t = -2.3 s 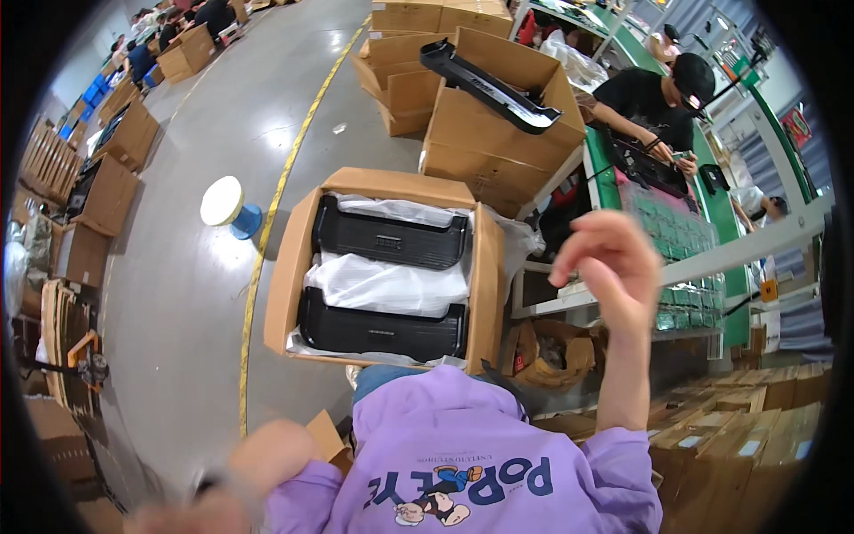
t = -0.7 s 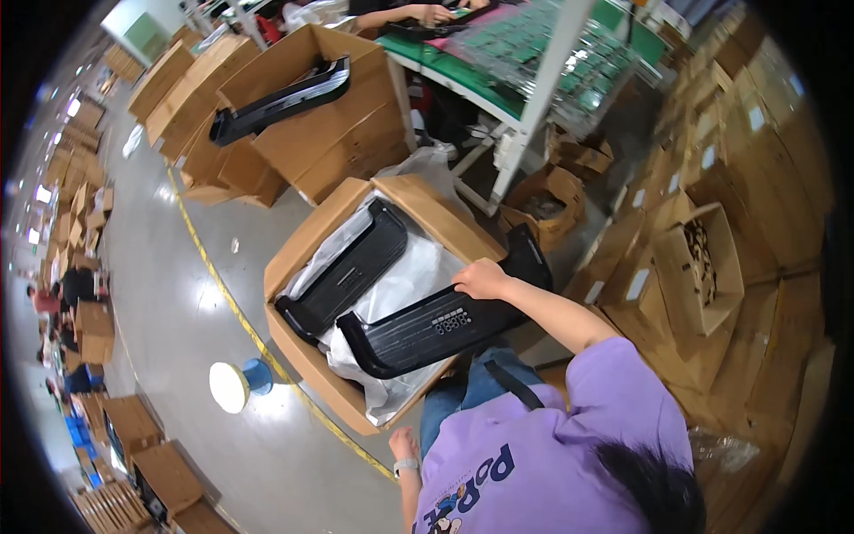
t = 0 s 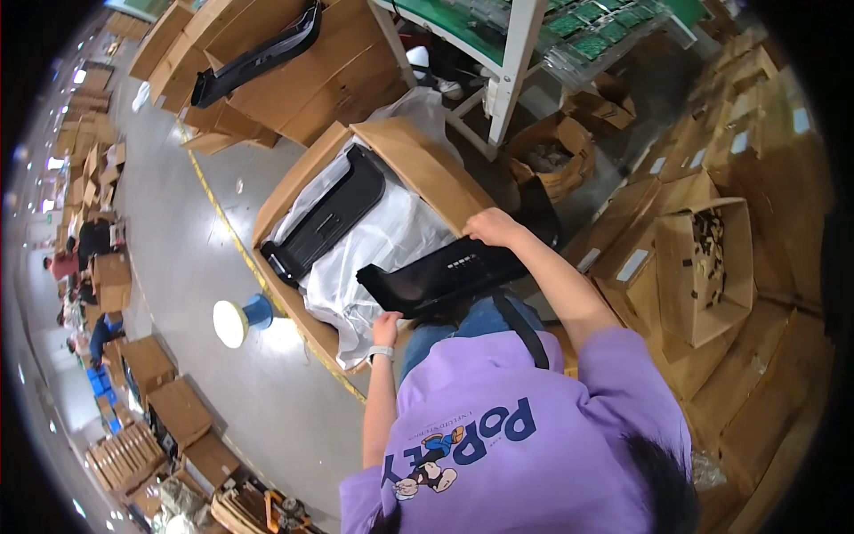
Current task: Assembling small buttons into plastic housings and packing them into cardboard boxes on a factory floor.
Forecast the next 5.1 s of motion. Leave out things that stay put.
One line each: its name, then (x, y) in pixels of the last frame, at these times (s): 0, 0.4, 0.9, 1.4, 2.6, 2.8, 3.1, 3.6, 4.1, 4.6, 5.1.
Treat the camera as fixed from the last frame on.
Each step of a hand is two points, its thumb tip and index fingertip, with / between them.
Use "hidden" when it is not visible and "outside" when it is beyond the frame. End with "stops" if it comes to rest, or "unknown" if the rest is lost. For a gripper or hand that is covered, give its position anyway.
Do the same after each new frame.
black plastic housing: (460, 267) (435, 250) stops
small black adhesive pad: hidden hidden hidden hidden (594, 182) (565, 198) (550, 203) (565, 204) (558, 218) (544, 206) (482, 240)
small yellow backing paper: hidden hidden hidden hidden (550, 231) (521, 249) (511, 254) (523, 248) (518, 250) (513, 237) (458, 310)
left hand: (395, 314)/(402, 316) (422, 344)/(424, 346) (428, 300)/(432, 303) (437, 249)/(435, 251) (589, 210)/(584, 200) (562, 220)/(558, 210) (550, 225)/(549, 214) (562, 217)/(565, 208) (557, 222)/(556, 216) (546, 217)/(543, 218) (434, 312)/(432, 311)
right hand: (472, 238)/(471, 235) (447, 222)/(442, 222) (582, 209)/(582, 194) (685, 262)/(686, 260) (598, 182)/(584, 169) (572, 199)/(555, 178) (563, 204)/(543, 183) (580, 196)/(550, 180) (568, 209)/(541, 190) (550, 213)/(539, 199) (494, 233)/(489, 233)

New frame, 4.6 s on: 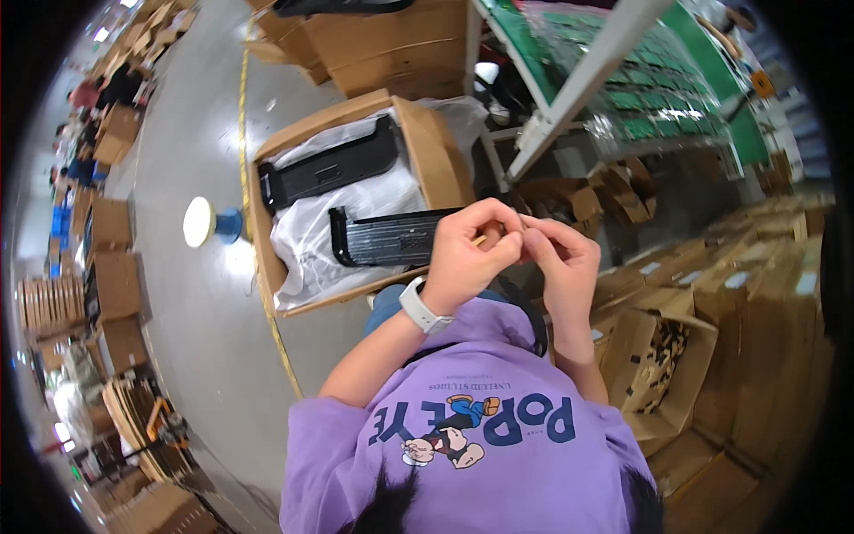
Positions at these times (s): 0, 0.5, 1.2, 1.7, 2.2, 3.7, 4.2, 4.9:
small black adhesive pad: (520, 227) (453, 237) (252, 343) hidden hidden hidden hidden (289, 252)
white and blue stool: (201, 222) (201, 222) (201, 222) (201, 222) (201, 222) (244, 220) (228, 228) (256, 243)
large open cardboard box: (360, 203) (360, 203) (360, 203) (360, 203) (360, 203) (334, 218) (337, 208) (337, 208)
small yellow backing paper: (479, 240) (401, 286) hidden hidden hidden hidden hidden hidden
left hand: (518, 237)/(515, 236) (379, 278)/(377, 277) (251, 339)/(254, 348) (204, 357)/(208, 364) (161, 291)/(166, 297) (260, 214)/(262, 210) (249, 204)/(253, 208) (240, 273)/(251, 265)
right hand: (524, 236)/(520, 220) (466, 235)/(463, 234) (255, 350)/(252, 342) (207, 357)/(211, 355) (171, 284)/(174, 284) (264, 193)/(272, 173) (255, 196)/(263, 179) (279, 247)/(290, 255)

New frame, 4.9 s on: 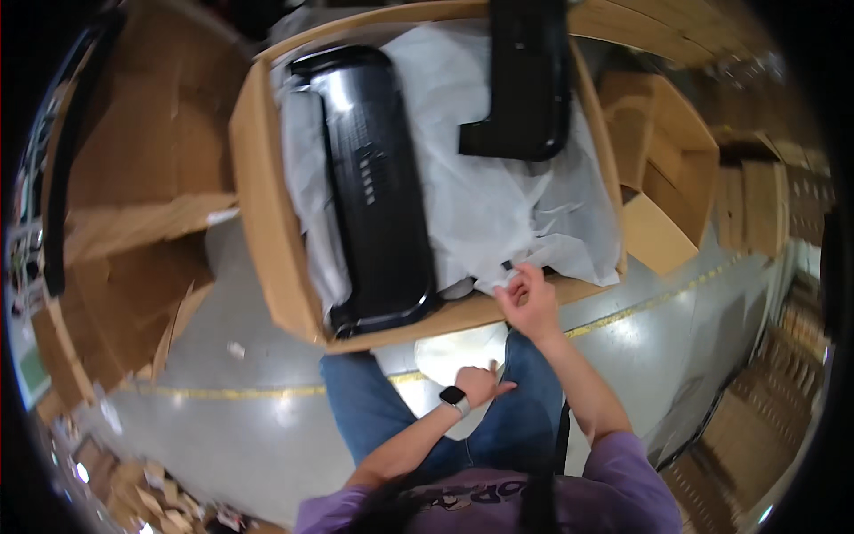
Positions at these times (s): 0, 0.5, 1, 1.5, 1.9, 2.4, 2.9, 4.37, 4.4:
black plastic housing: (371, 184) (371, 184) (371, 184) (371, 184) (371, 184) (421, 315) (440, 303) stops
small black adhesive pad: (507, 266) (491, 260) (485, 285) (481, 249) (360, 229) (369, 313) (415, 373) (491, 313) (491, 314)
white and blue stool: (456, 355) (442, 369) (427, 326) (429, 318) hidden hidden hidden (436, 329) (436, 329)
left hand: (508, 379)/(491, 363) (457, 340)/(455, 317) (443, 325)/(438, 308) (451, 330)/(446, 320) (458, 347)/(456, 343) (323, 383)/(350, 367) (317, 370)/(315, 382) (301, 372)/(305, 362) (301, 372)/(305, 362)
right hand: (495, 290)/(514, 263) (484, 283)/(499, 266) (487, 298)/(497, 280) (484, 287)/(490, 255) (429, 234)/(378, 236) (438, 340)/(396, 326) (436, 382)/(431, 372) (497, 310)/(501, 307) (497, 311)/(501, 307)

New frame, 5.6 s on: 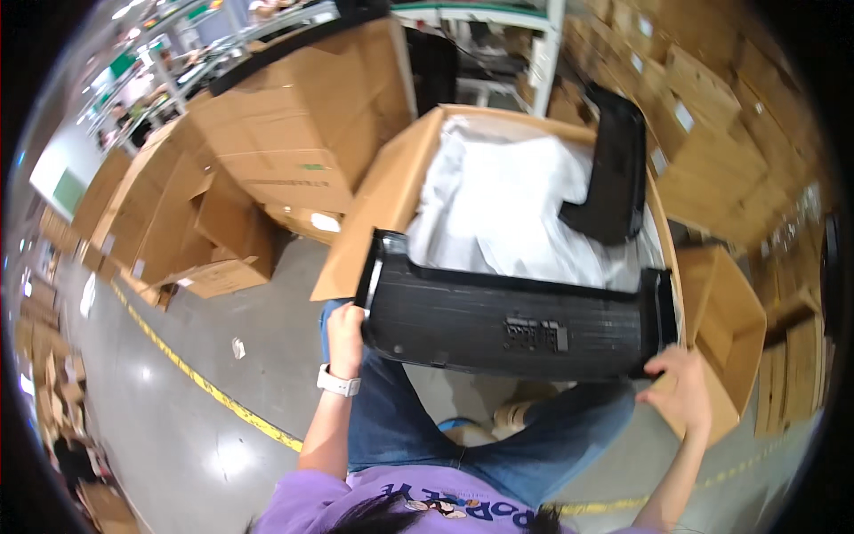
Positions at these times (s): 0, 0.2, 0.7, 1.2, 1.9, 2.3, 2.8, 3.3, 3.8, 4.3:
black plastic housing: (615, 163) (615, 163) (615, 163) (615, 163) (615, 163) (615, 163) (606, 160) (572, 191) (532, 219) (399, 182)
black plastic housing: (518, 328) (499, 336) (362, 97) (251, 85) (304, 17) (300, 18) (298, 32) stops
small black adhesive pad: (562, 339) (547, 337) (461, 98) hidden hidden hidden hidden hidden hidden hidden
white foam wrapping sheet: (514, 214) (514, 214) (514, 214) (514, 214) (514, 214) (514, 214) (514, 214) (514, 214) (600, 273) (545, 231)
left hand: (355, 310)/(356, 318) (337, 301)/(346, 314) (259, 240)/(236, 234) (257, 155)/(227, 147) (281, 33)/(260, 25) (286, 27)/(265, 23) (457, 247)/(447, 245) (506, 242)/(495, 271) (417, 232)/(409, 242) (252, 269)/(254, 275)
right hand: (637, 393)/(648, 370) (627, 385)/(636, 375) (600, 191)/(619, 171) (508, 151)/(502, 102) (510, 287)/(512, 268) (509, 286)/(509, 266) (636, 210)/(645, 210) (568, 254)/(565, 256) (536, 314)/(542, 274) (605, 263)/(603, 258)

